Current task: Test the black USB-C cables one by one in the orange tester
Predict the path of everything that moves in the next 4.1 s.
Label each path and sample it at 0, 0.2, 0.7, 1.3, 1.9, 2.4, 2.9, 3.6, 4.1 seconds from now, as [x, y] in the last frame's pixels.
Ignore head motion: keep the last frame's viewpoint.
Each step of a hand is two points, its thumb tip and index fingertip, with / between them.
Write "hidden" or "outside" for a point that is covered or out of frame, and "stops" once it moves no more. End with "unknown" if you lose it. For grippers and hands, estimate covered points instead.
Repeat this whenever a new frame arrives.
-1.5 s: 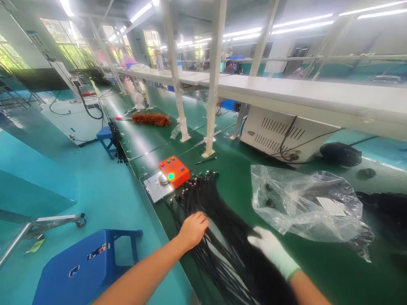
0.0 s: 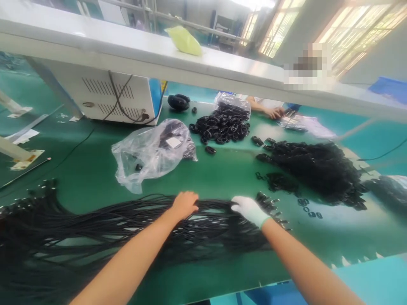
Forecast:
long bundle of black USB-C cables: [143, 230] [148, 227] [163, 222] [175, 217] [185, 213] [182, 230] [180, 234] [167, 232] [141, 251]
left hand: [192, 202]/[193, 195] [204, 200]/[204, 195] [230, 200]/[233, 189] [241, 196]/[240, 191] [244, 184]/[244, 180] [184, 193]/[183, 189] [174, 200]/[173, 192] [216, 262]/[220, 250] outside/[124, 302]
right hand: [237, 207]/[233, 203] [249, 205]/[246, 201] [249, 192]/[245, 190] [262, 211]/[257, 202] [267, 207]/[267, 206] [243, 192]/[239, 186] [244, 201]/[245, 196] [270, 239]/[264, 226] unknown

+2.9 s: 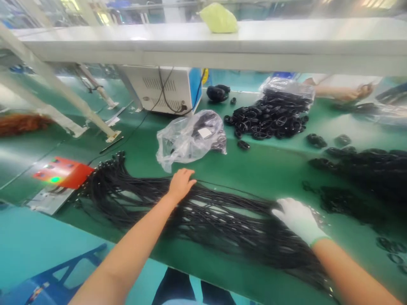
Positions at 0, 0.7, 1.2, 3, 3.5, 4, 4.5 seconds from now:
long bundle of black USB-C cables: [197, 216] [187, 210] [165, 217] [130, 200] [124, 205] [118, 211] [124, 205]
left hand: [196, 185]/[196, 178] [225, 255]/[232, 246] [151, 251]/[150, 246] [101, 185]/[95, 185] [96, 194]/[96, 194] [90, 204]/[89, 205] [79, 199]/[79, 196]
right hand: [274, 208]/[277, 204] [301, 263]/[298, 246] unknown

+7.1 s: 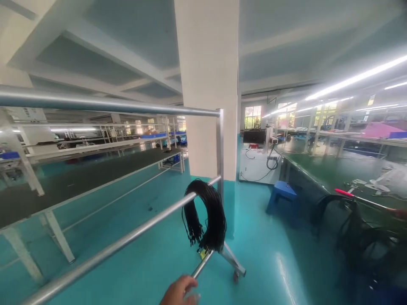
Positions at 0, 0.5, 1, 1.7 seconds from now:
bunch of black USB-C cables: [210, 208] [199, 192] [199, 191] [199, 196]

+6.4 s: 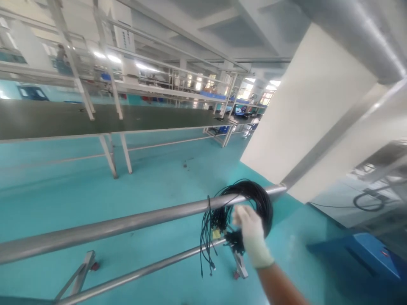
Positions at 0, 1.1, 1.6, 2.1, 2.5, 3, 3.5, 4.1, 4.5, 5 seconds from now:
looped bundle of black cables: [251, 199] [254, 208] [256, 203] [256, 203] [256, 203] hidden hidden hidden hidden hidden
right hand: [241, 204]/[238, 208] [227, 212]/[218, 196] [242, 262]/[236, 250] unknown

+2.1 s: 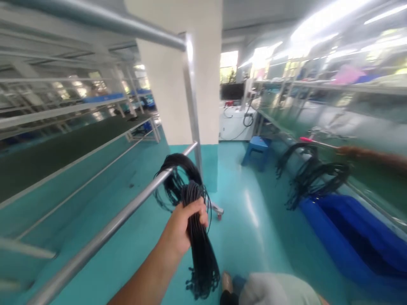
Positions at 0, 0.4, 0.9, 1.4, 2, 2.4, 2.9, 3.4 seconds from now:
bunch of black USB-C cables: [196, 216] [266, 177] [343, 132] [345, 116] [383, 116] outside outside outside
left hand: [203, 199]/[202, 203] [259, 145]/[251, 148] unknown
right hand: outside [330, 205]/[292, 188] [333, 125]/[338, 123] [314, 121]/[318, 120] [344, 125]/[343, 131] [383, 126]/[386, 132] [395, 127]/[397, 128] [384, 135]/[393, 135]

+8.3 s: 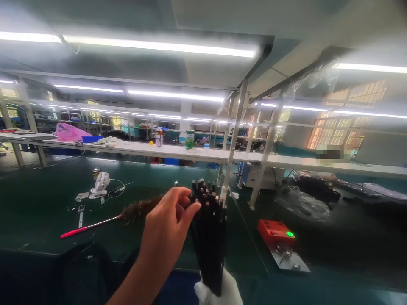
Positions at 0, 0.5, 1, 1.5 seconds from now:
bunch of black USB-C cables: [211, 237] [207, 239] [206, 246] [200, 237]
left hand: [203, 210]/[201, 209] [212, 231]/[214, 230] [209, 217]/[208, 215] [214, 245]/[213, 226]

